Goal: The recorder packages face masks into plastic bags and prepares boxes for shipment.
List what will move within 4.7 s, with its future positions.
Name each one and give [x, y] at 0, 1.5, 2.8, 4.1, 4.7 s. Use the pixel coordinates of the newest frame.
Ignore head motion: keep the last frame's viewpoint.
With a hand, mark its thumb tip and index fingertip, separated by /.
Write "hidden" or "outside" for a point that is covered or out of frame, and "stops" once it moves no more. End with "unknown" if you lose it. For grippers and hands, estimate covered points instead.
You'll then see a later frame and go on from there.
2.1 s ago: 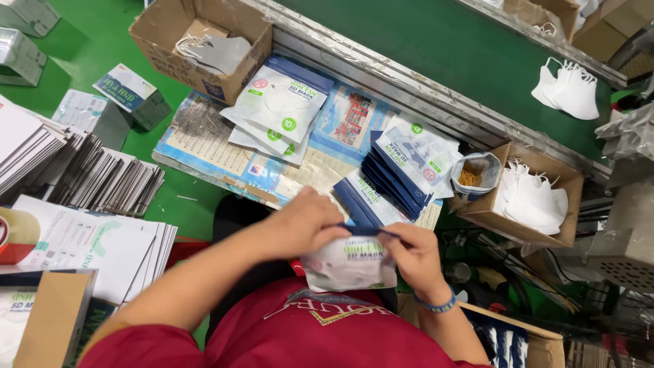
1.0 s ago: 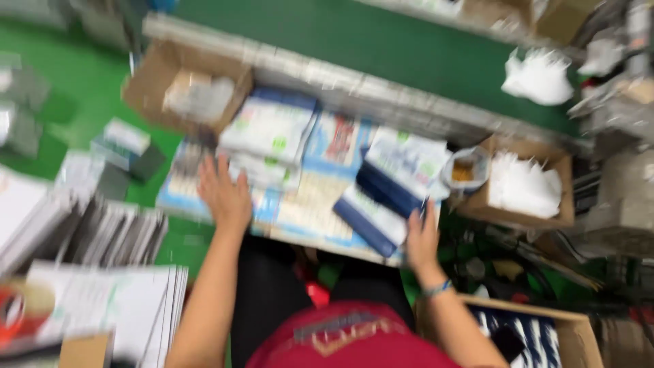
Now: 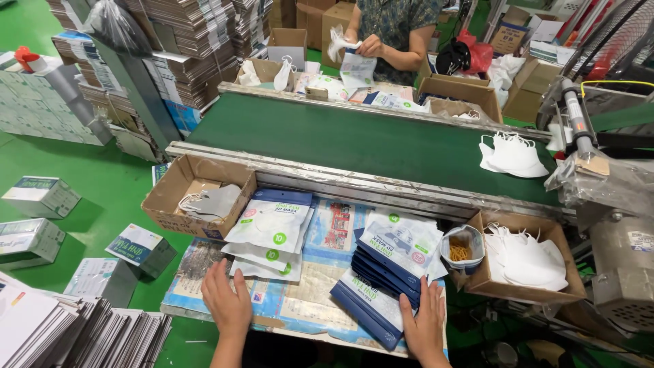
bunch of white face masks: [513, 156] [401, 140] [334, 220] [297, 337] [311, 342]
left hand: [240, 273]/[224, 260] [242, 278]/[235, 267] [328, 247]/[303, 194] [292, 319]/[283, 299] [306, 357]/[306, 352]
right hand: [404, 298]/[426, 278] [403, 158]/[419, 149] [348, 247]/[334, 229] [302, 333]/[295, 314] [402, 279]/[398, 271]

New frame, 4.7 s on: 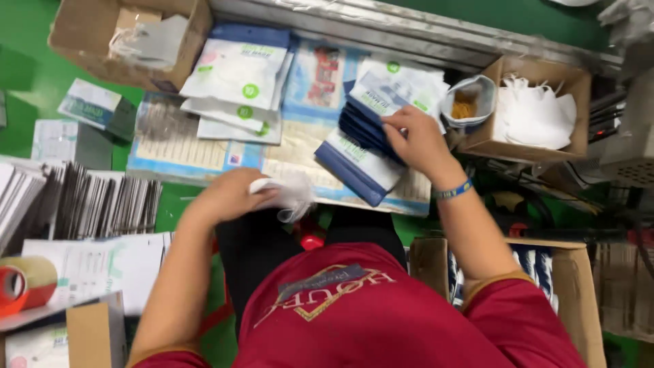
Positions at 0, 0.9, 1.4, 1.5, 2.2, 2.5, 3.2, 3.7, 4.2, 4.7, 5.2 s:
bunch of white face masks: [284, 192] [374, 181] [375, 180] [375, 174] [312, 128] hidden hidden hidden hidden hidden hidden
white and blue mask bag: [396, 94] [394, 87] [399, 86] [412, 81] [368, 116] [337, 180] [342, 218] [336, 221] [241, 43] [270, 84] hidden
stack of filled mask bags: [237, 94] [237, 94] [237, 94] [237, 94] [237, 94] [237, 94] [237, 94] [237, 94] [237, 94] [257, 94] [248, 126]
left hand: [281, 205]/[282, 200] [376, 172]/[370, 151] [376, 171]/[368, 147] [375, 165]/[373, 137] [326, 133]/[330, 116] [330, 191]/[345, 180] [325, 211]/[319, 206] [316, 216]/[307, 213] [242, 59]/[209, 25] [267, 109]/[229, 81] [249, 162]/[192, 95]
right hand: [386, 129]/[382, 121] [381, 114]/[382, 97] [385, 94]/[380, 83] [400, 87]/[391, 79] [329, 154]/[327, 116] [318, 226]/[297, 203] [339, 200]/[339, 201] [341, 201]/[344, 200] [275, 28]/[291, 34] [268, 89]/[274, 75] [281, 157]/[270, 120]

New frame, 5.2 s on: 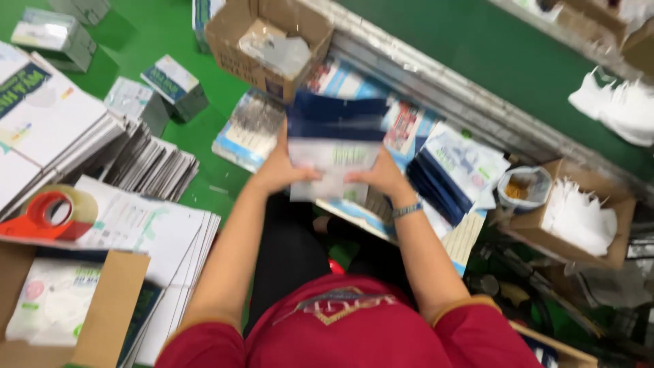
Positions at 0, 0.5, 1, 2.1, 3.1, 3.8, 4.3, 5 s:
stack of filled mask bags: [333, 148] [347, 167] [76, 269] [35, 304] hidden hidden hidden hidden
printed white cardboard box: [66, 305] [66, 305] [66, 305] [66, 305] outside [21, 320] [21, 324] [45, 336]
orange tape dispenser: [51, 215] [51, 215] [51, 215] [51, 215] [51, 215] [51, 215] [71, 215] [74, 277]
left hand: [319, 178]/[295, 109] [328, 181]/[307, 144] [60, 329]/[57, 290] [55, 279]/[21, 275] [67, 326]/[27, 321] [28, 334]/outside [25, 346]/outside [31, 346]/[4, 343]
right hand: [345, 183]/[345, 149] [353, 193]/[354, 170] [302, 264]/[270, 226] [413, 209]/[383, 181] [26, 235]/[46, 255] [101, 275]/[83, 259] [82, 233]/[76, 220] [50, 285]/[86, 262]

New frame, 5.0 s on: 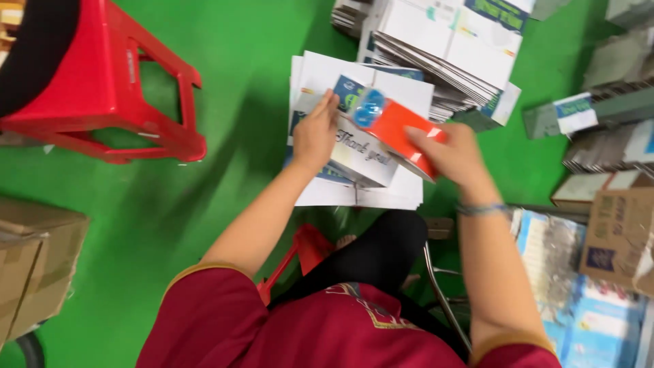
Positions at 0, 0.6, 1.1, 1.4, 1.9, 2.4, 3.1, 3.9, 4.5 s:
printed white cardboard box: [363, 138] [361, 138] [361, 138] [361, 138] [361, 138] [363, 139] [378, 131] [384, 132] [365, 136]
orange tape dispenser: [401, 135] [403, 136] [399, 136] [402, 138] [387, 134] [389, 138] [476, 181] [429, 103] [488, 116]
left hand: [335, 117]/[336, 98] [359, 101]/[369, 106] [358, 107]/[364, 106] [326, 87]/[327, 85] [315, 95]/[313, 98] [327, 94]/[316, 64] [345, 100]/[342, 72] [350, 119]/[355, 96] [304, 125]/[313, 127]
right hand: [411, 132]/[420, 144] [418, 137]/[421, 137] [412, 141]/[417, 142] [410, 139]/[421, 146] [387, 128]/[417, 143] [382, 125]/[419, 143] [470, 177]/[480, 184] [424, 105]/[428, 103] [407, 143]/[398, 133]

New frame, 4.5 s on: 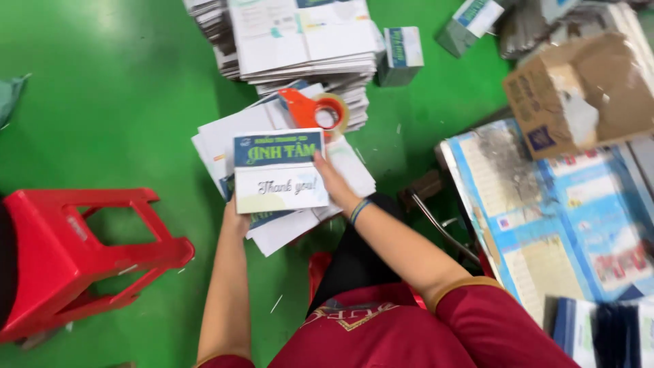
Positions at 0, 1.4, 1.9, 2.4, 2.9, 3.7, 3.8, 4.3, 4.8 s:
printed white cardboard box: [280, 171] outside stops
orange tape dispenser: [317, 110] [317, 110] [317, 110] [317, 110] [317, 110] [317, 110] [317, 110] [321, 108] [347, 97]
printed white cardboard box: hidden [298, 19] [291, 189] [304, 197] [320, 201] [263, 199] [259, 192] [263, 164] [243, 172]
left hand: [239, 188]/[251, 182] [267, 43]/[266, 41] [293, 195]/[313, 170] [285, 253]/[281, 248] [342, 239]/[343, 173] [237, 177]/[210, 159] [230, 177]/[212, 157] [232, 175]/[226, 155] [234, 172]/[228, 154]
right hand: [318, 154]/[312, 146] [532, 190]/[521, 181] [304, 200]/[302, 185] [349, 136]/[343, 123] [357, 131]/[349, 122] [276, 194]/[259, 162] [275, 199]/[258, 162] [323, 133]/[329, 113] [375, 79]/[371, 91]

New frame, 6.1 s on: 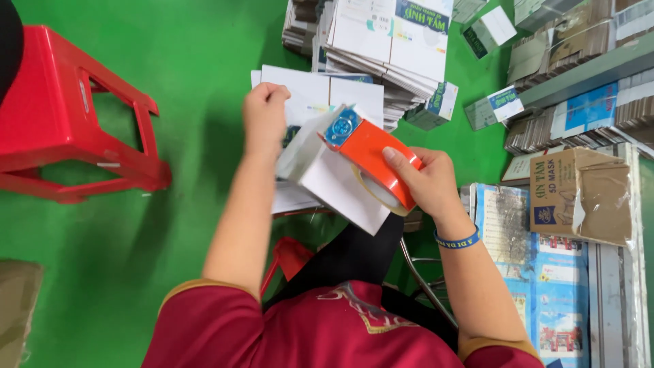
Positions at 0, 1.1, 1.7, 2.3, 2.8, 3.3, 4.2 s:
orange tape dispenser: [373, 158] [365, 157] [369, 161] [420, 196] [411, 217] [441, 174] [371, 74]
printed white cardboard box: [335, 172] [335, 172] [342, 163] [417, 153] [502, 150] [456, 100] [387, 150]
left hand: [284, 90]/[288, 96] [292, 87]/[287, 95] [306, 95]/[292, 67] [341, 106]/[326, 70] [345, 105]/[338, 71] [335, 108]/[334, 72] [272, 136]/[280, 127]
right hand: [389, 154]/[388, 161] [371, 132]/[394, 159] [369, 130]/[389, 158] [419, 183]/[426, 201] [419, 195]/[408, 214] [431, 162]/[447, 181] [390, 172]/[375, 156]

